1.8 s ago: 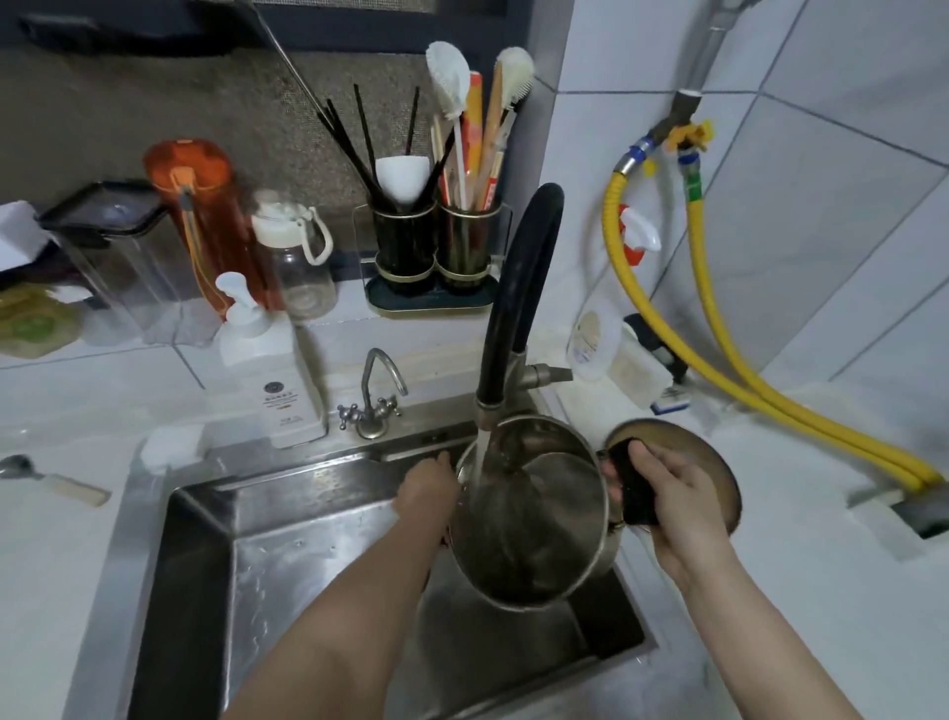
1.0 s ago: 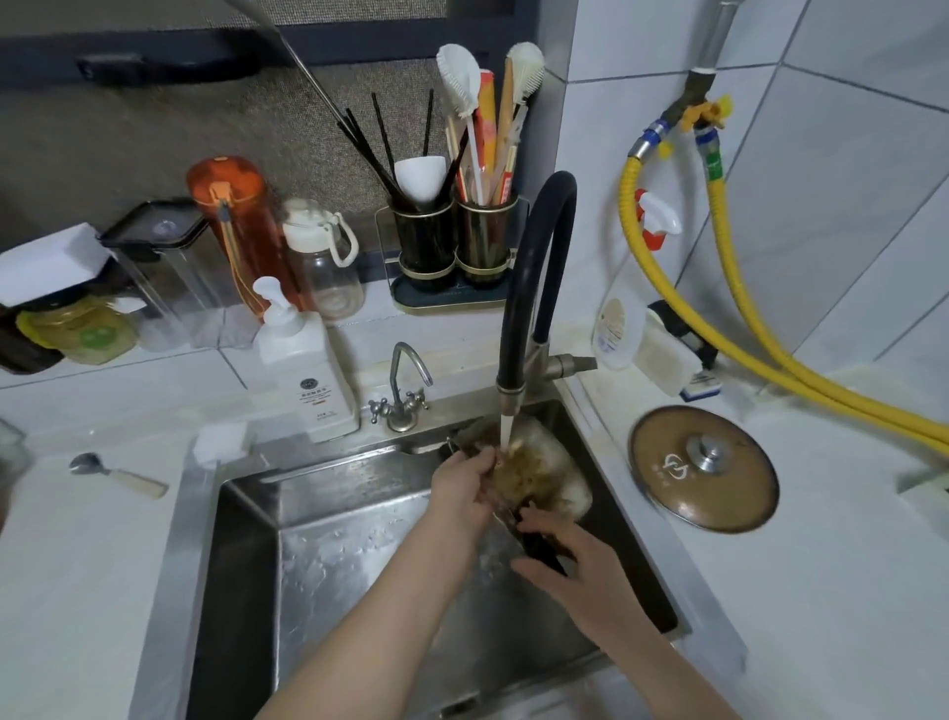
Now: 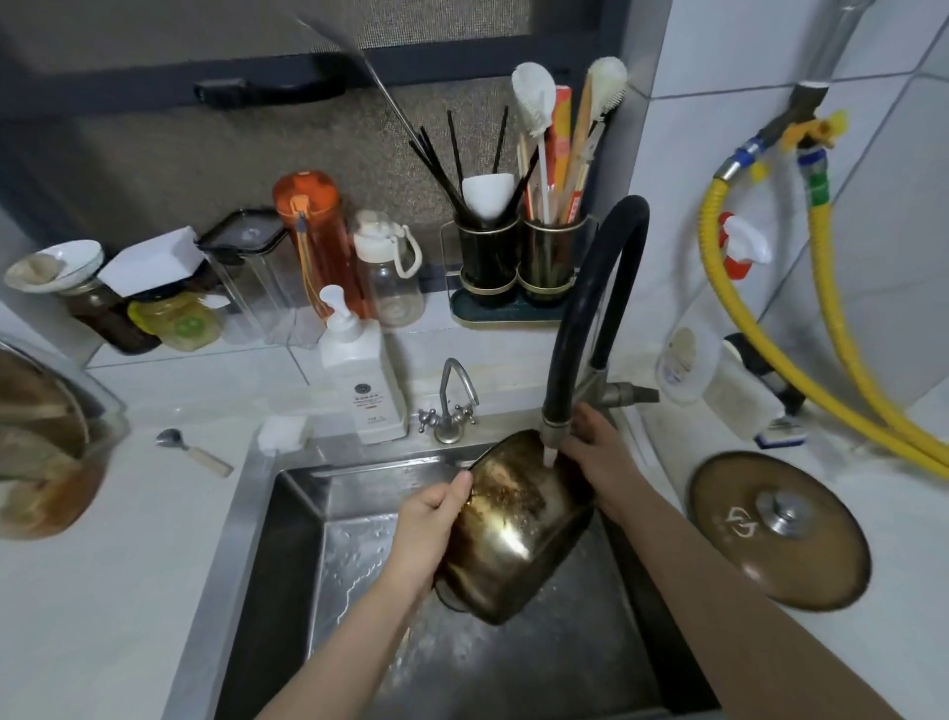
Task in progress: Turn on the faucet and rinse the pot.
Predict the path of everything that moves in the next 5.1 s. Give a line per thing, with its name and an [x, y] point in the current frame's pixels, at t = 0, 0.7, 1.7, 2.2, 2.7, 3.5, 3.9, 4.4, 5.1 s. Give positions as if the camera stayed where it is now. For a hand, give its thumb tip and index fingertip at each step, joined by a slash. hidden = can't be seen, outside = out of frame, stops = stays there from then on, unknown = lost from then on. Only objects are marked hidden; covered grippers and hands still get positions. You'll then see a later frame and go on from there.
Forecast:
steel pot with black handles: [513, 526] [544, 574] [554, 543] [527, 525] [522, 533] [608, 515] [589, 513] [522, 560] outside
left hand: [475, 472]/[476, 510] [535, 512]/[553, 512] [545, 567]/[560, 529] [476, 520]/[460, 473] [467, 528]/[466, 479] [588, 479]/[575, 448] [574, 476]/[559, 440] [540, 536]/[544, 476] [397, 618]/[453, 515]
right hand: [538, 428]/[552, 404] [535, 506]/[531, 491] [527, 472]/[526, 464] [575, 502]/[576, 469] [583, 522]/[574, 494] [641, 420]/[656, 393] [632, 428]/[632, 397] [610, 506]/[600, 477] [577, 560]/[587, 535]

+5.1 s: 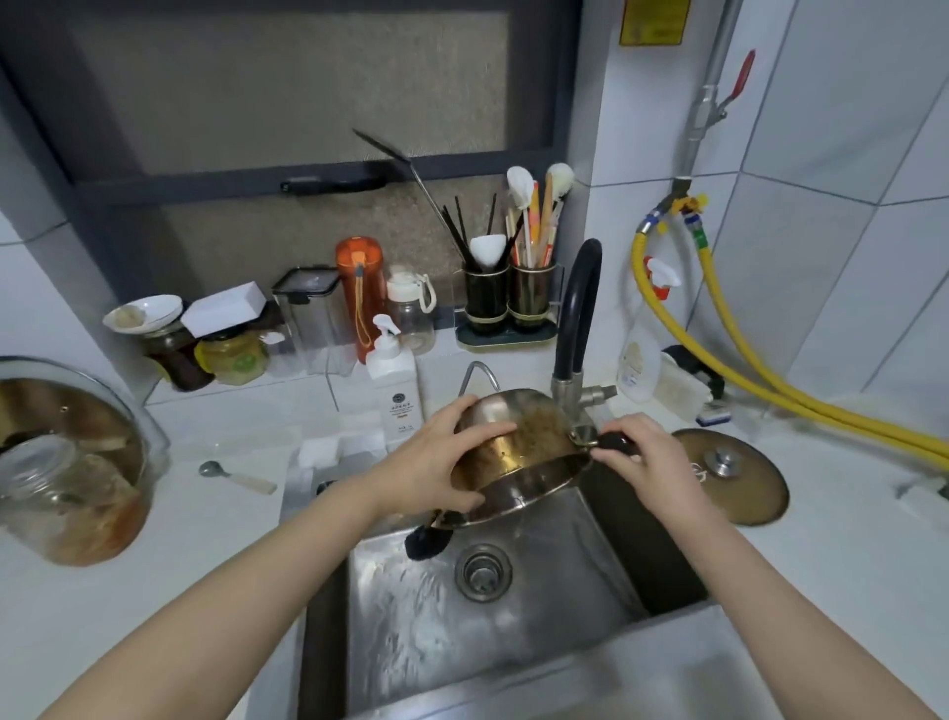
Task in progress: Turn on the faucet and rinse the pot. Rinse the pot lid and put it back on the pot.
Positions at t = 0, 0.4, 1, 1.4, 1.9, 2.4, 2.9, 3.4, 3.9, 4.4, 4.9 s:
steel pot with black handles: [512, 457] [508, 448] [546, 538] [669, 538] [859, 586] [879, 580] [823, 527] stops
brown glass pot lid: [727, 475] [727, 475] [727, 475] [727, 475] [727, 475] [727, 475] [727, 475] [718, 472] [610, 465] [567, 470] [574, 459]
left hand: [484, 498]/[515, 421] [452, 481]/[416, 417] [451, 503]/[450, 496] [570, 484]/[557, 480] [738, 532]/[723, 526] [765, 534]/[750, 524] [692, 515]/[684, 518] [612, 520]/[617, 516] [580, 446]/[583, 443] [548, 437]/[555, 441] [548, 424]/[557, 428]
right hand: [593, 453]/[596, 437] [587, 444]/[597, 432] [634, 536]/[651, 531] [807, 528]/[802, 513] outside outside [810, 466]/[802, 451] [713, 443]/[715, 442] [615, 449]/[611, 431] [612, 395]/[610, 403] [615, 391]/[608, 399]

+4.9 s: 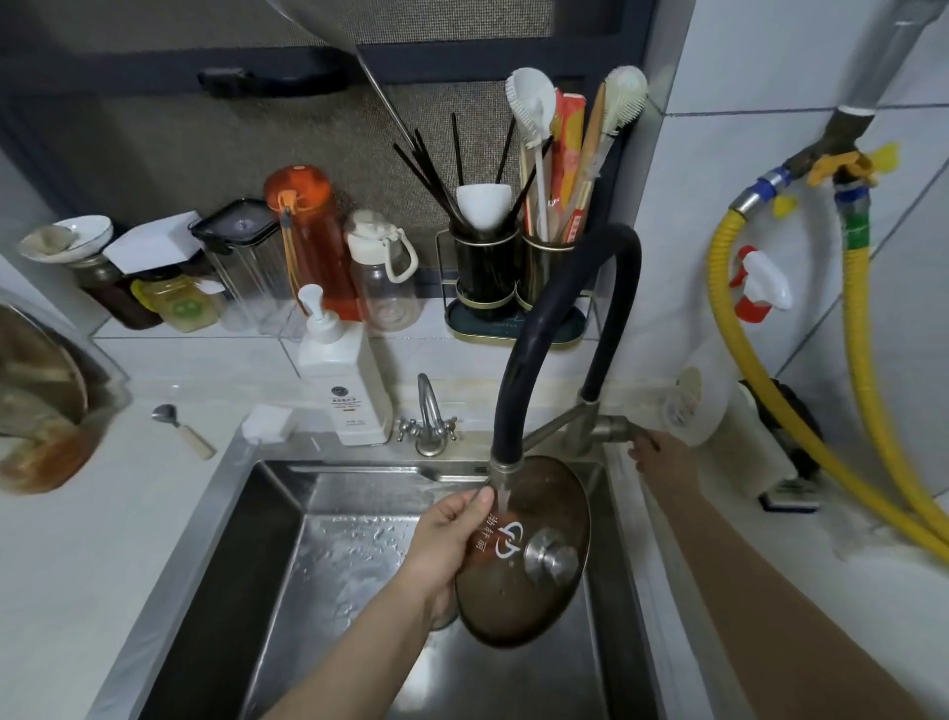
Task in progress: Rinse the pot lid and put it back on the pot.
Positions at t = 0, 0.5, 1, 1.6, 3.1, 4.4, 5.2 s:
brown glass pot lid: [523, 551] [509, 586] [482, 538] [520, 554] [451, 589] [523, 575] [504, 572]
left hand: [495, 495]/[509, 502] [490, 526]/[498, 510] [437, 506]/[438, 473] [534, 483]/[534, 497] [384, 522]/[398, 501] [532, 515]/[530, 490] [497, 526]/[493, 511]
right hand: [639, 441]/[626, 448] [525, 600]/[540, 562] [491, 523]/[510, 499] [551, 548]/[547, 558] [526, 534]/[511, 512] [625, 471]/[642, 444] [558, 492]/[569, 471]

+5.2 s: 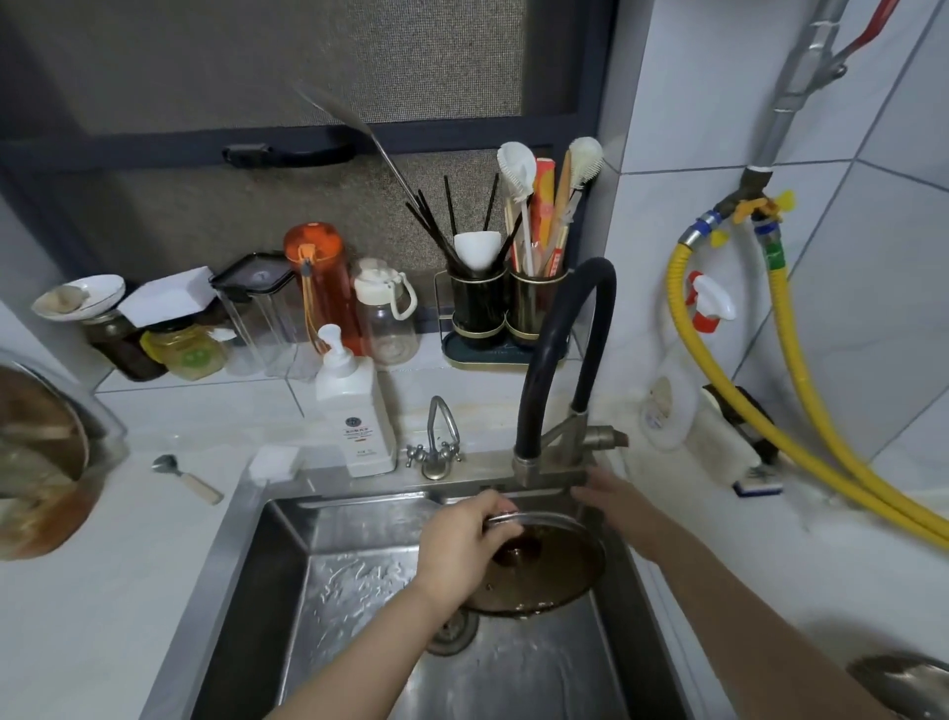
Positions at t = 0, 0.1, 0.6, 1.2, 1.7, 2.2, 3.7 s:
brown glass pot lid: [529, 563] [529, 567] [467, 660] [416, 621] [457, 617] outside outside
left hand: [520, 520]/[515, 509] [518, 527]/[516, 519] [445, 623]/[455, 602] [370, 708]/[402, 613] outside/[426, 606] outside/[737, 651] outside/[877, 717]
right hand: [565, 491]/[571, 474] [542, 505]/[537, 521] [448, 603]/[449, 604] [423, 591]/[452, 554] [453, 619]/[479, 579] [801, 702]/[849, 661] outside

